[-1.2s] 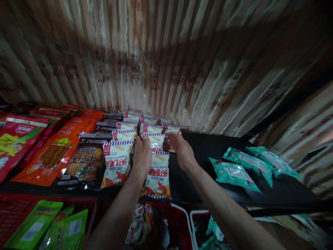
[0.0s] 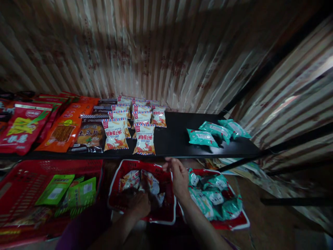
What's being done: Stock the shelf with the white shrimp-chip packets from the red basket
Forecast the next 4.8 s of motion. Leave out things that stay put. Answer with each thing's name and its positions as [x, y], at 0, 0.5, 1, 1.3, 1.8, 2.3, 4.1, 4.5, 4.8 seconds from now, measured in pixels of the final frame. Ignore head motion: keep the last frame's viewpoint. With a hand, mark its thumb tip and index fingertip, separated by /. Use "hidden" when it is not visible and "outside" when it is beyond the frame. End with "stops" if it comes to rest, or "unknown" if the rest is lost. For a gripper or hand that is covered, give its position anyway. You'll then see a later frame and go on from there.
white shrimp-chip packet: [151, 183] [153, 189] [162, 185] [170, 180] [174, 164] [170, 158] [171, 142] stops
white shrimp-chip packet: [145, 139] [145, 139] [145, 139] [145, 139] [145, 139] [145, 139] [143, 133] [141, 134] [140, 132]
right hand: [173, 159]/[166, 160] [159, 165]/[157, 167] [167, 171]/[163, 173] [183, 181]/[172, 171] [183, 160]/[178, 154] [179, 153]/[177, 148] unknown

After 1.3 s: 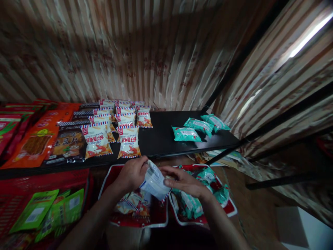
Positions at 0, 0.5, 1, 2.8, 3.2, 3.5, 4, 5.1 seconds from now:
white shrimp-chip packet: [155, 181] [157, 164] [153, 158] [155, 142] stops
white shrimp-chip packet: [129, 142] [129, 142] [129, 142] [126, 135] [125, 137] stops
left hand: [146, 165]/[148, 167] [144, 153]/[143, 146] [140, 160]/[143, 153] [123, 150]/[124, 136] [124, 147]/[118, 133] [119, 145]/[118, 131] [122, 145]/[117, 131] [89, 143]/[79, 133]
right hand: [165, 181]/[156, 171] [165, 159]/[161, 153] [162, 152]/[161, 147] unknown

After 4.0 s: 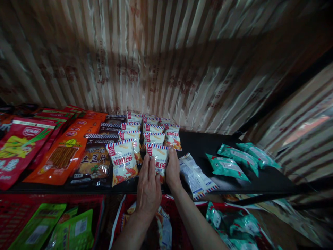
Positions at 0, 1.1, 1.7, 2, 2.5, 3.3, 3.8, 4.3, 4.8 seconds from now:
white shrimp-chip packet: [196, 176] [196, 176] [196, 176] [196, 176] [196, 176] [196, 176] [196, 174] [196, 182] [201, 190]
white shrimp-chip packet: [123, 161] [123, 160] [129, 155] [128, 154] [128, 154] [128, 158] stops
left hand: [156, 174]/[153, 157] [124, 169]/[115, 156] [123, 166]/[122, 153] [122, 164]/[120, 151] [127, 165]/[121, 150] [190, 199]/[189, 184] [195, 200]/[194, 182] [195, 190]/[183, 173] [192, 181]/[188, 177]
right hand: [171, 149]/[166, 144] [140, 181]/[144, 159] [130, 178]/[132, 159] [128, 180]/[129, 162] [135, 198]/[134, 176] [210, 189]/[212, 176] [206, 187]/[205, 178] [216, 202]/[212, 192] [222, 211]/[214, 193]

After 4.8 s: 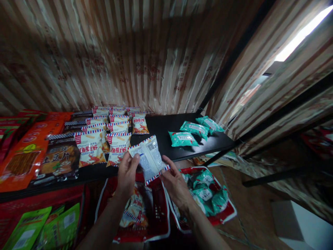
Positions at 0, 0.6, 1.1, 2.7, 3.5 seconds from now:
white shrimp-chip packet: [149, 159] [156, 161] [159, 164] [149, 175] [167, 180]
left hand: [138, 154]/[139, 152] [141, 157]/[140, 159] [147, 165]/[146, 167] [138, 159]/[146, 162] [163, 186]/[161, 174]
right hand: [162, 169]/[162, 159] [171, 164]/[167, 162] [177, 162]/[176, 163] [171, 185]/[163, 184] [179, 166]/[175, 163]

